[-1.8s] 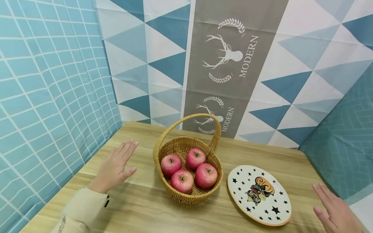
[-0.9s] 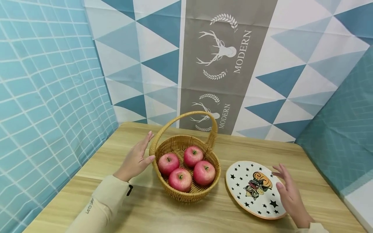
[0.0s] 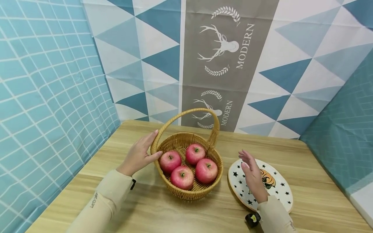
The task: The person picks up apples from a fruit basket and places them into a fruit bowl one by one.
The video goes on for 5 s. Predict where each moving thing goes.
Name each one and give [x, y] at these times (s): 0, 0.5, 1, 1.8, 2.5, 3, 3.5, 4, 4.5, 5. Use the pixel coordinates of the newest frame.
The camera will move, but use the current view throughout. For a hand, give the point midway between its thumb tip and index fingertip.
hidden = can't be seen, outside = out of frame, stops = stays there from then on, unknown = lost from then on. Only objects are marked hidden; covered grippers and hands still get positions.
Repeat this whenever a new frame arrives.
right hand: [240, 157] [213, 158] [205, 160] [200, 169] [198, 173] [198, 174] [199, 174] [198, 174] [197, 174] [196, 171]

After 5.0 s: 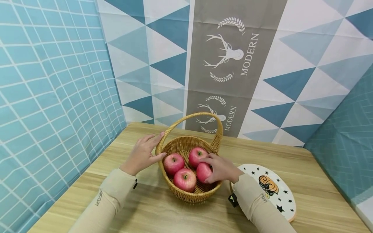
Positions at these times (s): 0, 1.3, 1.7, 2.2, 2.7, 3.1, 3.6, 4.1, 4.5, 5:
red apple: [206, 172] [208, 166] [208, 165] [209, 165] [215, 165] [218, 164] [226, 164] [238, 166] [247, 169] [254, 173]
right hand: [199, 173] [202, 167] [202, 166] [203, 165] [209, 166] [214, 164] [221, 166] [233, 167] [241, 170] [248, 174]

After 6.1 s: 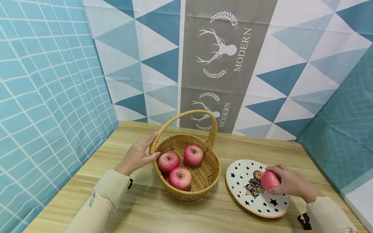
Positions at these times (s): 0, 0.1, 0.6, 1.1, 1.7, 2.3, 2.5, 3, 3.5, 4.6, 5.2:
right hand: [266, 183] [268, 184] [270, 187] [269, 188] [267, 187] [265, 187] [262, 184] [254, 166] [241, 162] [222, 159] [206, 160]

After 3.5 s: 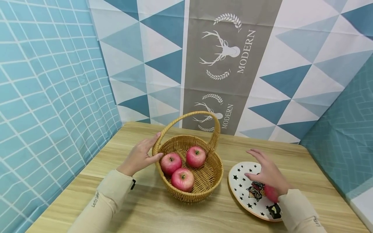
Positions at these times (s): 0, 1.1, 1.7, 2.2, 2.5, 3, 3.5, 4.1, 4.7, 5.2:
right hand: [244, 164] [224, 161] [209, 161] [194, 160] [188, 162] [179, 170] [176, 176] [177, 178] [175, 179] [178, 181]

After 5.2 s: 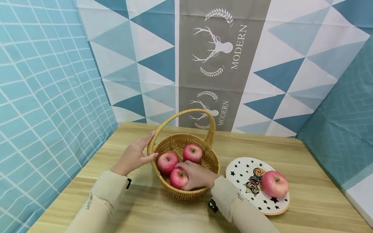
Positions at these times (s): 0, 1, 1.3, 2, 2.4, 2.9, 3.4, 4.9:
red apple: [180, 177] [184, 171] [185, 164] [192, 163] [201, 160] [215, 158] [229, 160] [248, 166]
right hand: [174, 180] [181, 173] [182, 166] [189, 163] [198, 163] [212, 160] [225, 161] [245, 165]

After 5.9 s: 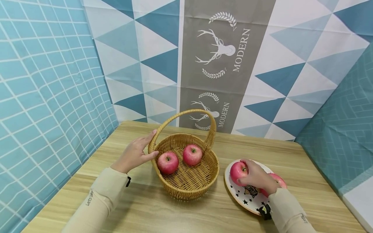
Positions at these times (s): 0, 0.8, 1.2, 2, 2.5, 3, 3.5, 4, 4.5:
right hand: [237, 171] [235, 174] [232, 174] [220, 152] [210, 152] [196, 155] [188, 153] [189, 146] [191, 147]

